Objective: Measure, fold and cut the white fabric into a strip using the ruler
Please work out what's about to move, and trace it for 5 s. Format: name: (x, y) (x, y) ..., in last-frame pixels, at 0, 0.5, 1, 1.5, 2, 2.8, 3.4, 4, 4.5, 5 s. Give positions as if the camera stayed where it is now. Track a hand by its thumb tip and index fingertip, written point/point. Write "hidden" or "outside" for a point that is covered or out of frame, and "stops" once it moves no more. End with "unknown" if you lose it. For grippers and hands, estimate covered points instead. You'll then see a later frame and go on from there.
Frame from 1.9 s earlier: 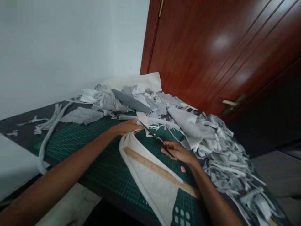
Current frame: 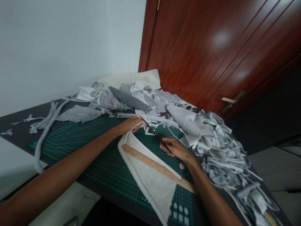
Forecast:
white fabric piece: (150, 176) (151, 176) (151, 176) (148, 167) (150, 168) (152, 169) (151, 156) (153, 154) (137, 147) (141, 151)
wooden ruler: (158, 168) (158, 168) (158, 168) (158, 168) (164, 168) (172, 170) (165, 153) (170, 147) (154, 152) (162, 144)
black scissors: (157, 136) (157, 135) (157, 135) (170, 129) (170, 130) (173, 132) stops
left hand: (146, 120)/(139, 126) (146, 119)/(138, 125) (146, 118)/(138, 125) (133, 113)/(135, 109) (150, 146)/(152, 150) (156, 148)/(155, 151) (155, 146)/(160, 140) (154, 140)/(163, 137) (157, 172)/(158, 171) (150, 181)/(149, 187)
right hand: (157, 147)/(164, 148) (156, 147)/(165, 149) (157, 145)/(164, 148) (173, 140)/(174, 138) (177, 137)/(174, 135) (175, 155)/(170, 155) (167, 158)/(168, 156) (168, 148)/(167, 147) (157, 156)/(153, 154) (164, 146)/(161, 144)

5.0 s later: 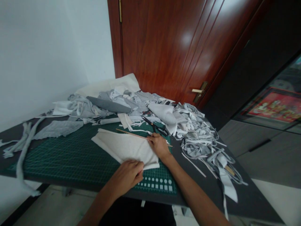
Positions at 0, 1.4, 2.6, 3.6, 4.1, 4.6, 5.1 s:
white fabric piece: (128, 149) (119, 156) (113, 159) (115, 157) (117, 158) (116, 159) (120, 154)
wooden ruler: (143, 137) (138, 151) (132, 154) (139, 149) (134, 151) (129, 150) (132, 142)
left hand: (139, 171)/(138, 176) (137, 170)/(143, 163) (137, 171)/(140, 166) stops
right hand: (148, 140)/(146, 139) (143, 155)/(141, 156) (139, 157)/(133, 159) (147, 152)/(141, 150) (145, 153)/(140, 150) (139, 151)/(134, 150) (140, 144)/(136, 144)

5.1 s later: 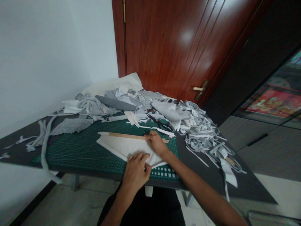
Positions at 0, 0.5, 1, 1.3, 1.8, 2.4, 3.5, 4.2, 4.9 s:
white fabric piece: (130, 148) (133, 145) (135, 143) (135, 143) (130, 139) (127, 142) (129, 146) (130, 144) (132, 140)
wooden ruler: (138, 137) (140, 133) (140, 129) (140, 130) (141, 131) (135, 130) (141, 139) (141, 136) (143, 131)
left hand: (145, 165)/(150, 158) (145, 165)/(150, 157) (145, 164)/(150, 157) (145, 164)/(150, 154) (144, 150)/(147, 145) (141, 144)/(141, 138) (140, 152)/(140, 144) stops
right hand: (147, 139)/(143, 139) (147, 134)/(143, 134) (148, 130)/(144, 131) (147, 131)/(144, 131) (147, 131)/(143, 132) (149, 139)/(146, 140) (149, 138)/(144, 138) (148, 137)/(143, 136) (148, 132)/(145, 132)

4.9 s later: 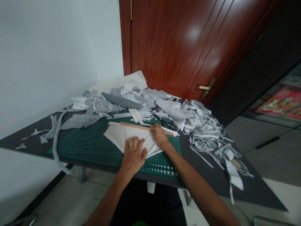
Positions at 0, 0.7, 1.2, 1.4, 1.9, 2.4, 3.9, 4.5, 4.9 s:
white fabric piece: (135, 136) (138, 138) (139, 137) (140, 137) (137, 135) (139, 137) (139, 138) (144, 143) (145, 140)
left hand: (145, 148)/(144, 140) (161, 157)/(162, 158) (160, 158)/(161, 162) (160, 159)/(161, 162) (151, 149)/(153, 144) (151, 150)/(153, 143) (144, 159)/(143, 157) (146, 127)/(148, 126) (149, 129)/(148, 124)
right hand: (152, 129)/(148, 129) (154, 131)/(151, 132) (153, 129)/(150, 128) (153, 128)/(150, 127) (153, 127)/(151, 126) (152, 132)/(150, 131) (153, 128)/(151, 126) (153, 129)/(151, 126) (161, 132)/(158, 130)

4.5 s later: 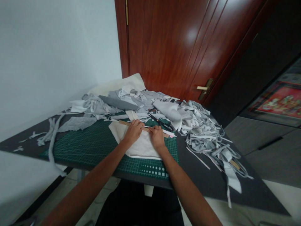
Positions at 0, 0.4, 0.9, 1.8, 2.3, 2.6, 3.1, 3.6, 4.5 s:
wooden ruler: (144, 129) (142, 128) (144, 129) (144, 127) (144, 128) (144, 128) (146, 135) (143, 129) (141, 135)
left hand: (142, 129)/(144, 128) (145, 131)/(144, 126) (144, 130)/(143, 127) (141, 128)/(144, 128) (141, 127)/(144, 128) (142, 129)/(145, 128) (147, 137)/(153, 138) (144, 131)/(150, 130) (141, 133)/(142, 135)
right hand: (149, 131)/(147, 128) (157, 134)/(154, 132) (170, 130)/(167, 129) (173, 131)/(170, 129) (162, 140)/(158, 138) (160, 164)/(155, 160) (163, 174)/(156, 168) (162, 174)/(157, 161) (163, 174)/(157, 163)

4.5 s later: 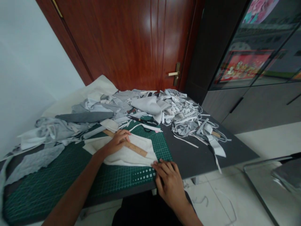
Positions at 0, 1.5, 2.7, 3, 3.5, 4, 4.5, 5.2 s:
wooden ruler: (126, 143) (124, 138) (124, 139) (122, 140) (122, 140) (121, 141) stops
left hand: (125, 141)/(128, 143) (134, 138)/(131, 139) (133, 138)/(131, 139) (130, 139)/(127, 141) stops
right hand: (159, 174)/(150, 167) (160, 178)/(150, 170) (162, 181)/(152, 175) (160, 181)/(151, 175) (161, 182)/(151, 174) (134, 170)/(134, 170) (122, 176)/(123, 173) (129, 186)/(121, 185)

